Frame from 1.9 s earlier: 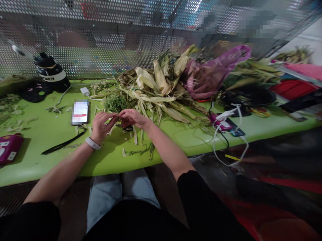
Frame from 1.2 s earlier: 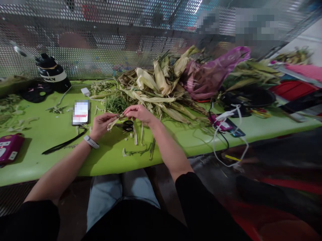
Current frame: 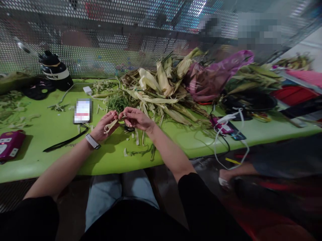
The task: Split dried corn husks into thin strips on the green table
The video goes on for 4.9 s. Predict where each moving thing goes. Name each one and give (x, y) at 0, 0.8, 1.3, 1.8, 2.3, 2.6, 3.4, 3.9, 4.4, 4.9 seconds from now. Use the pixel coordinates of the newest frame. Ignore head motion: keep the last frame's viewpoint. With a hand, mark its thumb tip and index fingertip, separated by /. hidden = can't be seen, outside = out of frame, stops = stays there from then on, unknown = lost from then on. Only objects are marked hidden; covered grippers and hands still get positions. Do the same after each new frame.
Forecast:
pale corn husk split into strips: (114, 123) (119, 125) (121, 131) (122, 127) (123, 129) (123, 132) (122, 130) (121, 131) (120, 128) (119, 128)
left hand: (116, 114)/(115, 115) (121, 120)/(120, 122) (123, 127)/(124, 127) (123, 123)/(123, 124) (122, 123)/(123, 124) (123, 125)/(124, 124) (123, 125)/(123, 123) (122, 125)/(122, 124) (121, 126)/(122, 119) (121, 126)/(121, 121)
right hand: (124, 113)/(126, 115) (124, 119)/(126, 120) (124, 120)/(126, 121) (121, 119)/(129, 124) (122, 125)/(129, 129) (118, 123)/(128, 130) (120, 126)/(129, 130) (122, 133)/(128, 133) (127, 132)/(122, 124) (124, 130)/(123, 126)

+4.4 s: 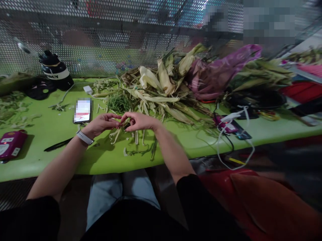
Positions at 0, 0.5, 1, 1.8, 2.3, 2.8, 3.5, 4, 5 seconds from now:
pale corn husk split into strips: (120, 128) (119, 127) (121, 119) (121, 117) (116, 116) (119, 117) (119, 122) (121, 111) (125, 113)
left hand: (120, 125)/(121, 118) (120, 126)/(120, 120) (121, 120)/(122, 117) (120, 119)/(122, 116) (116, 116)/(120, 112) (113, 121)/(118, 118) (116, 125)/(120, 124) (122, 121)/(124, 123) (100, 100)/(108, 104)
right hand: (127, 131)/(122, 123) (124, 129)/(122, 125) (121, 121)/(119, 120) (122, 117)/(121, 117) (131, 113)/(131, 113) (123, 113)/(126, 114) (124, 116)/(127, 117) (127, 141)/(123, 142) (121, 111)/(124, 113)

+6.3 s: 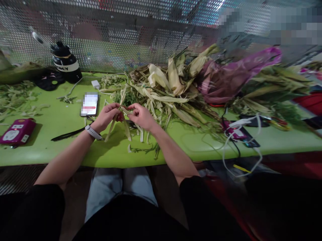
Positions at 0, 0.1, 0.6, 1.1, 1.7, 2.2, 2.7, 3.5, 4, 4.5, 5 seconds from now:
left hand: (121, 112)/(122, 110) (120, 110)/(121, 109) (122, 106)/(123, 109) (124, 107)/(122, 113) (126, 111)/(122, 115) (124, 109)/(121, 113) (122, 106)/(121, 107) (122, 107)/(121, 108) (119, 103)/(120, 106) (121, 106)/(121, 107) (118, 103)/(119, 104)
right hand: (127, 116)/(128, 111) (125, 116)/(126, 108) (127, 115)/(123, 113) (127, 115)/(126, 115) (125, 115)/(126, 119) (127, 113)/(126, 116) (128, 112)/(129, 109) (123, 116)/(127, 120) (128, 111)/(127, 108) (126, 112)/(129, 114) (131, 107)/(131, 109)

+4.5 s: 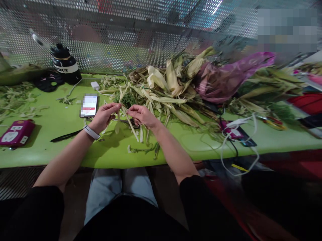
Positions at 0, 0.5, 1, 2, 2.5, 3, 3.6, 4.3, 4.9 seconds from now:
pale corn husk split into strips: (123, 110) (121, 109) (118, 110) (133, 114) (131, 114) (125, 105) (129, 109) (133, 112) (131, 119)
left hand: (121, 106)/(120, 107) (118, 104)/(119, 105) (118, 104)/(119, 106) (128, 116)/(127, 111) (125, 116)/(125, 115) (121, 106)/(120, 106) (122, 113)/(123, 111) (130, 117)/(127, 112) (135, 123)/(133, 123)
right hand: (125, 113)/(129, 114) (131, 108)/(131, 109) (113, 131)/(115, 128) (125, 111)/(124, 110) (128, 108)/(125, 107) (127, 112)/(129, 106) (133, 106)/(134, 108) (132, 105)/(135, 109) (128, 110)/(131, 95)

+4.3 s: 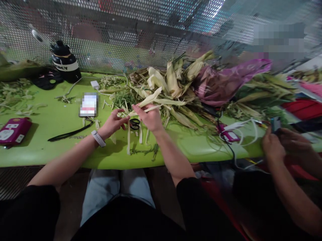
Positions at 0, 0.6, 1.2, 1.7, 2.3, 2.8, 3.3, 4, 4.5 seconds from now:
pale corn husk split into strips: (133, 112) (131, 120) (122, 111) (119, 109) (119, 111) (121, 111) (120, 109) (126, 111) (127, 110)
left hand: (130, 117)/(127, 112) (134, 124)/(133, 123) (125, 109)/(123, 109) (123, 108)/(122, 109) (120, 105)/(120, 105) (122, 109)/(120, 106) (121, 110)/(118, 102) (124, 110)/(119, 109) (122, 112)/(121, 109)
right hand: (132, 105)/(135, 109) (128, 111)/(132, 95) (121, 122)/(124, 126) (117, 127)/(117, 125) (121, 121)/(123, 122) (124, 119)/(127, 121) (123, 118)/(124, 112) (122, 121)/(123, 114) (133, 108)/(129, 101)

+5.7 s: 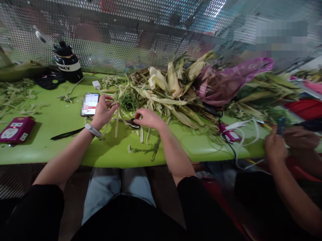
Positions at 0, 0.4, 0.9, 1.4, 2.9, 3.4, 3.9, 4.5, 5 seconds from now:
pale corn husk split into strips: (119, 107) (119, 106) (120, 107) (122, 111) (123, 111) (122, 111) (123, 111) (124, 112) (127, 114)
black-handled scissors: (131, 123) (132, 122) (151, 116) (149, 115) (146, 114) (146, 114) (144, 114) (149, 102) (143, 114)
left hand: (119, 106)/(113, 100) (117, 105)/(111, 100) (117, 107)/(114, 101) (120, 109)/(117, 104) (119, 108)/(117, 105) (118, 108)/(118, 105) (120, 108)/(118, 106) (123, 109)/(119, 104) (124, 111)/(124, 106)
right hand: (133, 121)/(135, 119) (137, 127)/(139, 124) (149, 121)/(150, 115) (147, 121)/(148, 116) (143, 120)/(147, 119) (141, 121)/(146, 120) (140, 120)/(145, 120) (148, 109)/(147, 112) (142, 118)/(147, 114)

